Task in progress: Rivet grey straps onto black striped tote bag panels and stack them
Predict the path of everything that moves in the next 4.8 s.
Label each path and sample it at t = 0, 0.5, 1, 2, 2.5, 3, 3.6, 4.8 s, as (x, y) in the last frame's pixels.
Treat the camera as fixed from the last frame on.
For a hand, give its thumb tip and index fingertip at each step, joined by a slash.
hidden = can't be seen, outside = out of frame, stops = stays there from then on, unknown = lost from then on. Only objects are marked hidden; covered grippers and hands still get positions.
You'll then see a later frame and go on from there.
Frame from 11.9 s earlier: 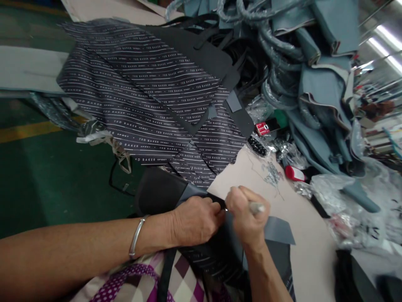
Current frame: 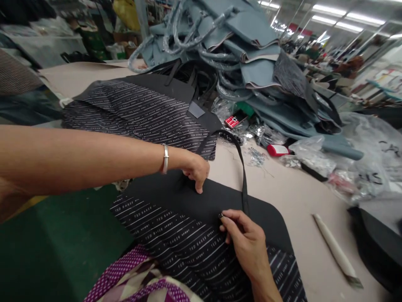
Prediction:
black striped tote bag panel: (204, 231) (211, 228) (210, 229) (205, 224) (220, 219) (231, 215) (234, 216) (225, 217)
small metal snap fastener: (221, 216) (211, 226) (209, 225) (210, 220) hidden hidden hidden hidden
right hand: (223, 218)/(220, 215) (215, 229)/(210, 230) (214, 228)/(209, 227) (216, 220)/(217, 227) unknown

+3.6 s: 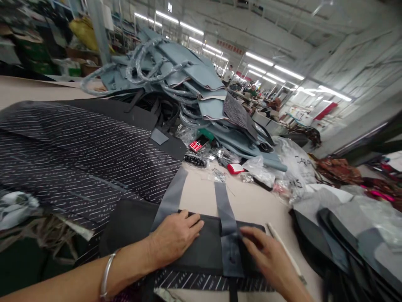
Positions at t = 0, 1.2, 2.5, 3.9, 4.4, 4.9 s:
white-handled hand tool: (284, 250) hidden (277, 235) (284, 260) stops
black striped tote bag panel: (201, 247) (191, 253) hidden (248, 236) (248, 236) (201, 248)
stack of black panels with grey straps: (345, 252) (345, 252) (345, 252) outside (360, 295) (302, 226)
right hand: (245, 240)/(238, 233) (207, 197)/(206, 190) (284, 236)/(284, 228) (350, 294)/outside (326, 296)/outside (312, 279)/(308, 281)

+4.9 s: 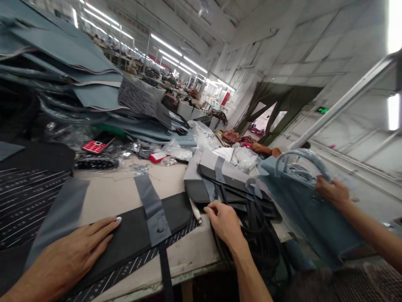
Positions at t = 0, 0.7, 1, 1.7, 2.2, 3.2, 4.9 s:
white-handled hand tool: (196, 212) (188, 201) (198, 179) (136, 207) (125, 204) (84, 207) (160, 239)
black striped tote bag panel: (116, 247) (118, 248) (113, 258) (116, 258) (120, 257) (124, 251) (127, 224)
left hand: (104, 235)/(121, 224) (105, 241)/(119, 227) (105, 242)/(117, 228) (106, 242)/(117, 230) (105, 243)/(116, 230) (105, 244)/(110, 239) unknown
right hand: (208, 207)/(208, 210) (185, 203)/(189, 193) (199, 180)/(201, 172) (150, 180)/(152, 192) (139, 180)/(140, 195) (69, 206)/(81, 222) (166, 241)/(158, 225)

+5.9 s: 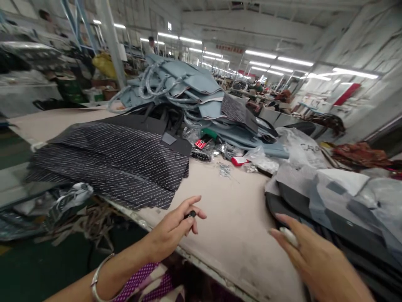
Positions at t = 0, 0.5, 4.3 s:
small metal snap fastener: (192, 215) (178, 212) (242, 232)
left hand: (194, 217)/(202, 199) (176, 216)/(185, 189) (231, 203)/(226, 202)
right hand: (293, 240)/(279, 232) (229, 213)/(230, 204) (248, 237)/(250, 234)

